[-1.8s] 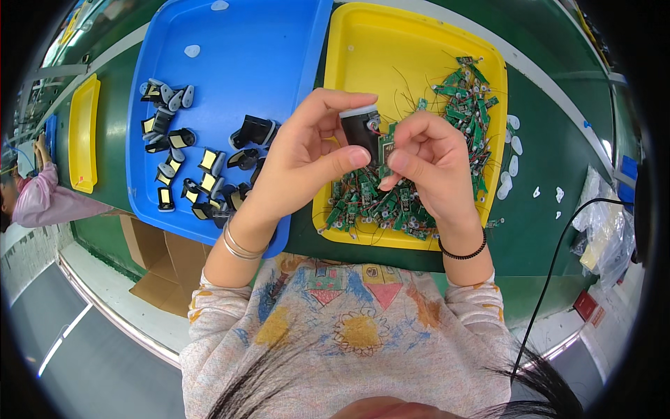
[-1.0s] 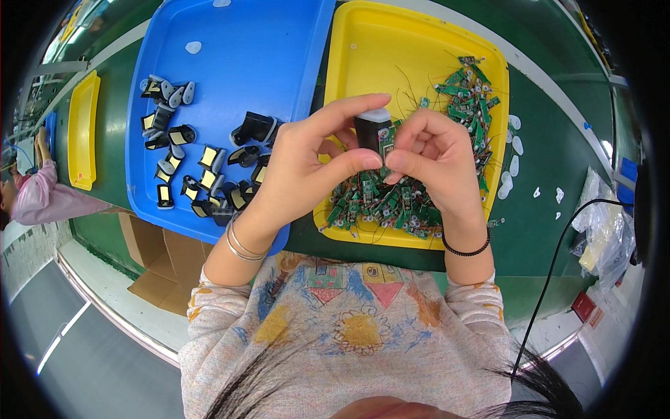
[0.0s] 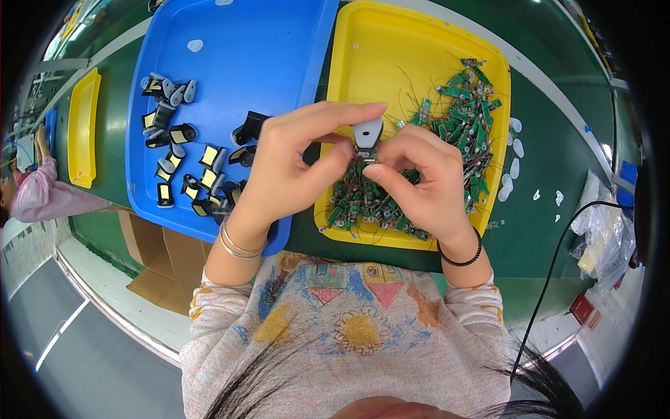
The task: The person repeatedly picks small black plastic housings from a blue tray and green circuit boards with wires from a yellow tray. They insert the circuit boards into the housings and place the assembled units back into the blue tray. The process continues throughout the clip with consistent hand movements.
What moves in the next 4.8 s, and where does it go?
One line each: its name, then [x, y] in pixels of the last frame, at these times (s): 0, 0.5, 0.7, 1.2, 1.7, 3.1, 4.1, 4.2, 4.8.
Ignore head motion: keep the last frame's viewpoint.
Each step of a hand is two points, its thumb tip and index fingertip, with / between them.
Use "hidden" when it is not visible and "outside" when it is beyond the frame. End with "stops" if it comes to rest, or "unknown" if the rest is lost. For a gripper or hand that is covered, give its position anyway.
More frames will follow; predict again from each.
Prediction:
black plastic housing with gray cap: [366, 138] [355, 131] [354, 132] outside hidden hidden hidden hidden hidden
black plastic housing with gray cap: hidden hidden hidden hidden [279, 98] [334, 103] [392, 122] [398, 125] [391, 121]
green circuit board with wires: hidden hidden hidden hidden hidden hidden [424, 131] [428, 132] [422, 151]
left hand: [342, 154]/[368, 110] [371, 165]/[366, 104] [371, 165]/[363, 99] [269, 146]/[263, 130] [281, 123]/[281, 113] [321, 92]/[338, 103] [375, 141]/[386, 128] [382, 153]/[387, 132] [380, 157]/[379, 129]
right hand: [371, 170]/[384, 164] [366, 161]/[375, 149] [371, 158]/[373, 148] outside [401, 88]/[402, 74] [406, 119]/[405, 103] [405, 139]/[420, 116] [411, 139]/[430, 118] [399, 153]/[425, 142]

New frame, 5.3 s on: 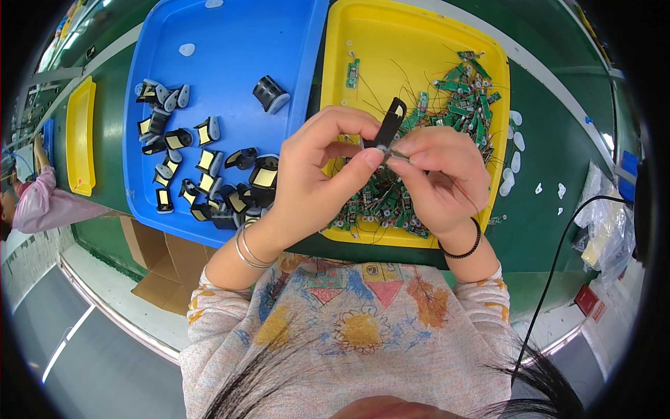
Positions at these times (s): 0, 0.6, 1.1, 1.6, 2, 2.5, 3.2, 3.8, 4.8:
black plastic housing with gray cap: [388, 126] [386, 119] [383, 126] [386, 124] [365, 130] [360, 132] [349, 132] [368, 127] [363, 138]
green circuit board with wires: [402, 157] [419, 161] [406, 161] [408, 147] [399, 154] [382, 155] [389, 148] [393, 148] [371, 158]
left hand: [375, 156]/[373, 133] [377, 157]/[372, 132] [371, 154]/[373, 135] [375, 161]/[366, 139] [369, 170]/[342, 155] [359, 165]/[335, 155] [364, 153]/[362, 110] [379, 149]/[378, 96] [356, 165]/[376, 108]
right hand: [388, 163]/[413, 156] [394, 158]/[412, 148] [389, 164]/[403, 146] [394, 155]/[399, 141] [408, 153]/[420, 114] [387, 159]/[392, 150] [400, 155]/[398, 139] [401, 153]/[403, 137] [378, 168]/[388, 163]

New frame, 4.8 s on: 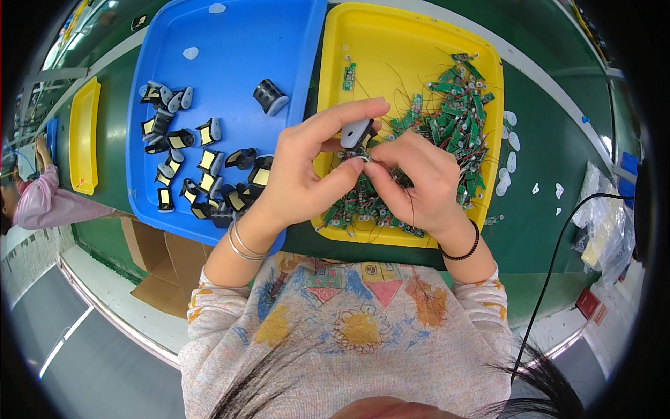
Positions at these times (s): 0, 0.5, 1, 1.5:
black plastic housing with gray cap: [357, 136] [362, 132] outside outside
left hand: [351, 162]/[370, 108] [363, 164]/[369, 97] [277, 116]/[261, 72] [275, 105]/[258, 80]
right hand: [373, 166]/[381, 160] [385, 159]/[384, 144] outside [372, 44]/[381, 35]

